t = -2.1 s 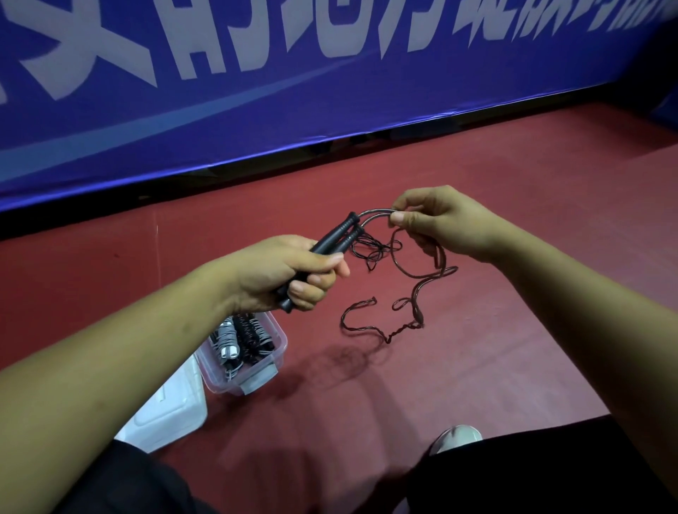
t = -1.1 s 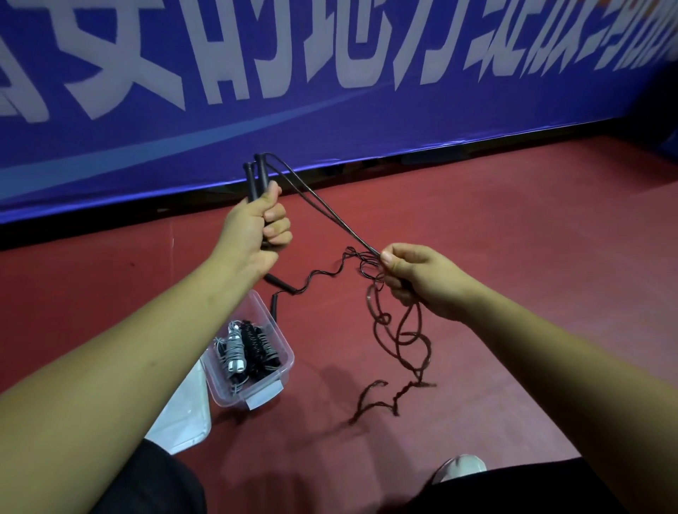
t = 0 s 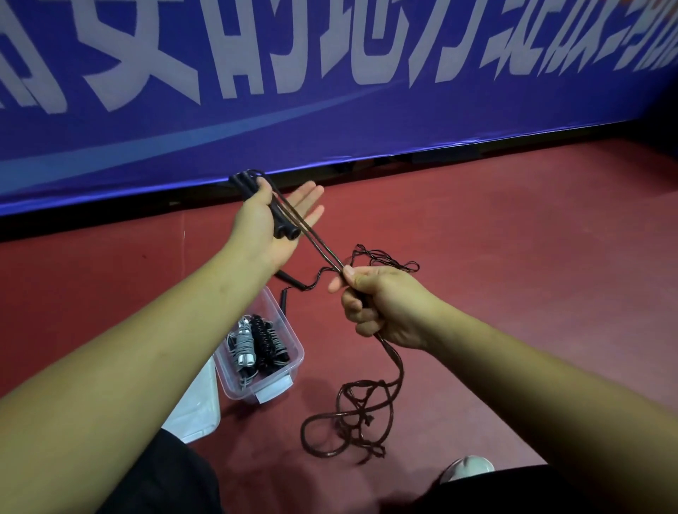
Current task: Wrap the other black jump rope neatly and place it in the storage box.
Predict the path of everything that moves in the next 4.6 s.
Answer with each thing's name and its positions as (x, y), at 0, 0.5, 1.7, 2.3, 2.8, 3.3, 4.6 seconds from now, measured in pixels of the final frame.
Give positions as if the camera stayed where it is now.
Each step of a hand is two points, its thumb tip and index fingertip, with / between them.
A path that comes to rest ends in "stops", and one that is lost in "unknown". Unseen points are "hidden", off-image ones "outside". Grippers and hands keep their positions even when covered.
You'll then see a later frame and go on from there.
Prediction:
black jump rope: (302, 228) (300, 233) (357, 259) (380, 272) (386, 285) (396, 276) (388, 337)
left hand: (266, 176)/(288, 182) (269, 176)/(298, 181) (362, 260)/(358, 275) (371, 317)/(377, 307) (397, 319)/(390, 312) (405, 309)/(401, 306) (363, 363)/(338, 349)
right hand: (345, 270)/(332, 290) (330, 290)/(320, 318) (410, 253)/(418, 265) (409, 249)/(414, 252) (368, 250)/(400, 268) (383, 240)/(416, 259) (387, 283)/(386, 276)

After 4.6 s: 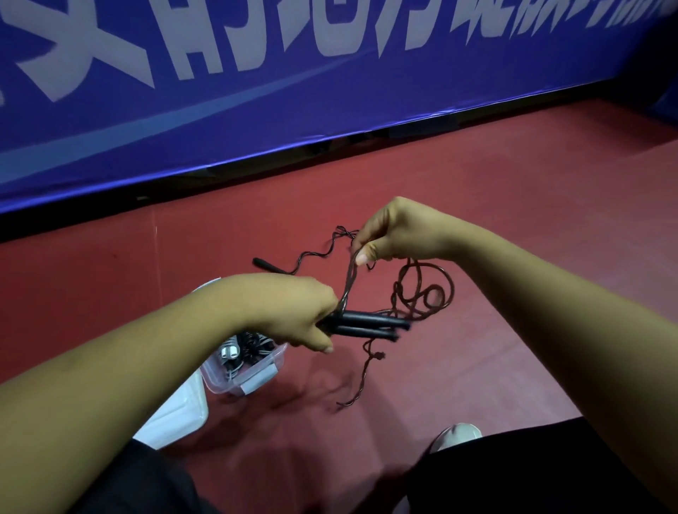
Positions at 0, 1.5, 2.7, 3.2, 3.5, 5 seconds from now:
black jump rope: (358, 318) (332, 251) (312, 210) (268, 200) (272, 211) (294, 192)
left hand: (334, 347)/(306, 336) (342, 274)/(296, 270) (310, 243)/(305, 234) (265, 219)/(248, 218) (261, 231)/(252, 224) (300, 216)/(288, 208)
right hand: (354, 262)/(353, 255) (347, 271)/(362, 271) (334, 252)/(315, 236) (339, 253)/(349, 266) (329, 254)/(335, 267) (334, 257)/(331, 248)

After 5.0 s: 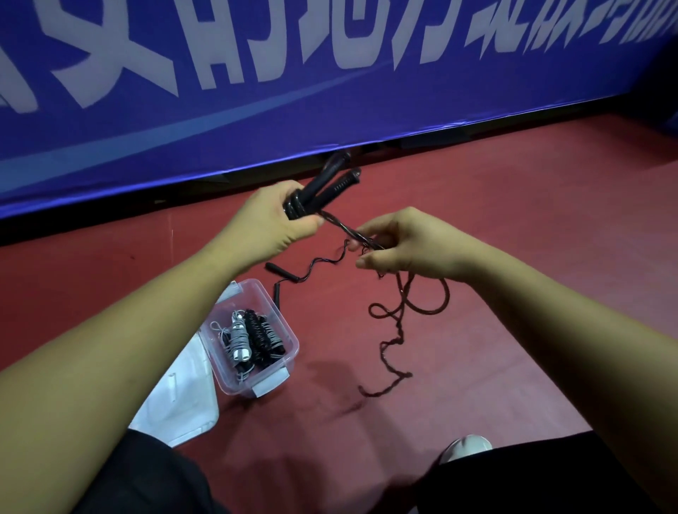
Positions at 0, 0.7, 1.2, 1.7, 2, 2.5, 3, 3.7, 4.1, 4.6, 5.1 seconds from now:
black jump rope: (320, 199) (249, 205) (256, 219) (246, 217) (256, 229) (332, 300) (363, 277) (294, 217) (307, 244) (357, 299) (366, 284)
left hand: (324, 222)/(313, 214) (234, 213)/(225, 208) (242, 229)/(233, 223) (230, 224)/(219, 221) (232, 241)/(226, 233) (334, 325)/(307, 307) (363, 308)/(369, 284) (304, 233)/(290, 223) (315, 267)/(290, 250) (341, 315)/(335, 304) (361, 311)/(364, 296)
right hand: (356, 262)/(353, 253) (355, 259)/(373, 273) (373, 270)/(375, 293) (370, 256)/(371, 279) (369, 272)/(371, 295) (407, 201)/(412, 219) (420, 221)/(428, 228) (370, 270)/(375, 280) (358, 258)/(368, 277) (367, 237)/(389, 256) (380, 244)/(388, 250)

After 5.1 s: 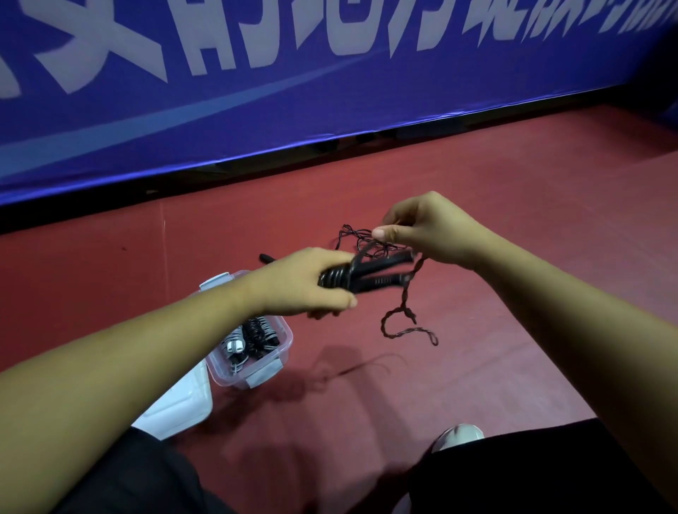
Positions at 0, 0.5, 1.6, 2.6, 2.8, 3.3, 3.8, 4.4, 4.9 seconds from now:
black jump rope: (358, 274) (313, 226) (327, 240) (337, 202) (322, 197) (309, 199) (330, 236) (355, 264) (334, 197)
left hand: (352, 302)/(356, 286) (322, 215)/(323, 224) (331, 268)/(313, 253) (349, 224)/(354, 180) (331, 217)/(323, 191) (317, 216)/(302, 190) (332, 256)/(326, 226) (364, 288)/(355, 271) (338, 203)/(344, 182)
right hand: (372, 233)/(381, 240) (368, 245)/(369, 263) (360, 210)/(366, 226) (368, 220)/(358, 245) (364, 224)/(358, 246) (345, 236)/(359, 258) (348, 210)/(356, 234) (367, 205)/(373, 211) (362, 216)/(371, 245)

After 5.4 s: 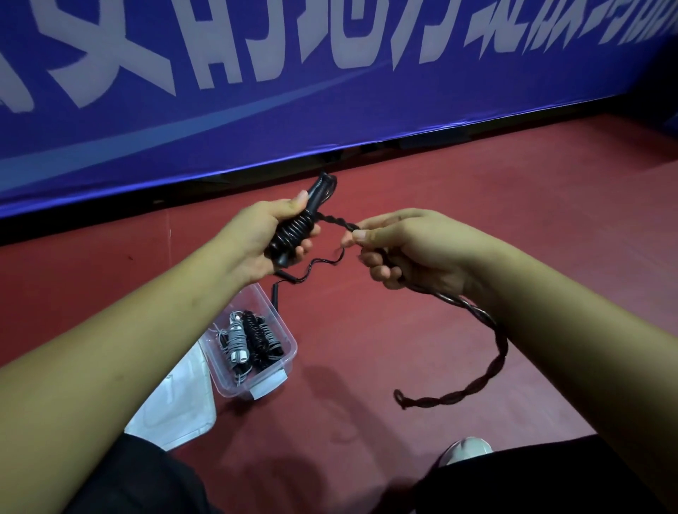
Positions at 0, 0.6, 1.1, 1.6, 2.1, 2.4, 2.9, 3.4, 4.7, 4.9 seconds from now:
black jump rope: (302, 223) (324, 239) (346, 275) (347, 255) (297, 217) (294, 217) (315, 238) (311, 253) (270, 194) (272, 205)
left hand: (310, 197)/(312, 209) (324, 257)/(324, 228) (373, 309)/(359, 285) (365, 278)/(358, 255) (315, 192)/(313, 200) (316, 208)/(310, 205) (325, 261)/(324, 235) (317, 272)/(303, 253) (291, 190)/(286, 186) (295, 220)/(280, 206)
right hand: (354, 240)/(342, 248) (348, 265)/(346, 281) (356, 237)/(368, 251) (370, 226)/(375, 241) (369, 250)/(359, 252) (360, 239)/(355, 244) (346, 258)/(351, 269) (357, 212)/(354, 228) (363, 250)/(364, 267) (357, 249)/(358, 269)

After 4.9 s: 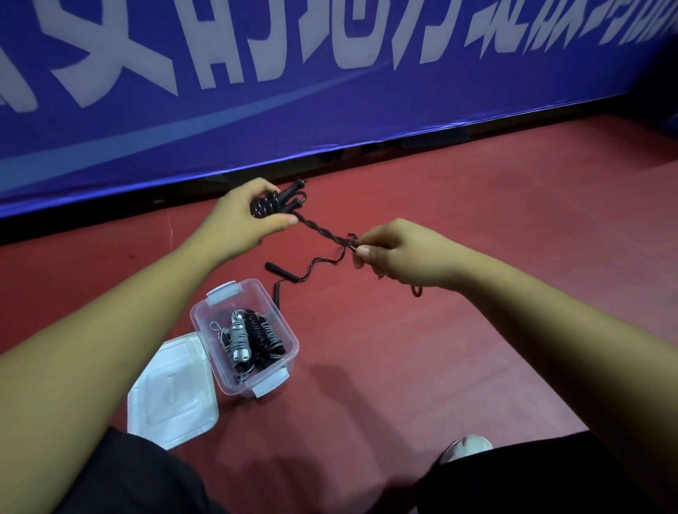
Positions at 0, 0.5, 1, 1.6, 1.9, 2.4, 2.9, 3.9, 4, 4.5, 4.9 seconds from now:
black jump rope: (275, 203) (324, 255) (342, 268) (323, 250) (321, 254) (346, 270) (339, 263) (318, 240) (318, 240) (321, 252) (317, 251)
left hand: (298, 219)/(283, 204) (333, 269)/(324, 247) (374, 278)/(363, 277) (339, 211)/(351, 218) (349, 224)/(346, 232) (377, 292)/(362, 279) (372, 280)/(354, 279) (322, 190)/(341, 218) (322, 191)/(342, 215) (330, 201)/(351, 234) (325, 200)/(347, 232)
right hand: (359, 247)/(360, 267) (345, 244)/(355, 261) (384, 202)/(389, 222) (380, 239)/(384, 255) (379, 230)/(400, 258) (368, 255)/(372, 262) (355, 230)/(365, 250) (377, 208)/(355, 200) (374, 205)/(350, 200) (368, 206)/(353, 199) (362, 213)/(348, 207)

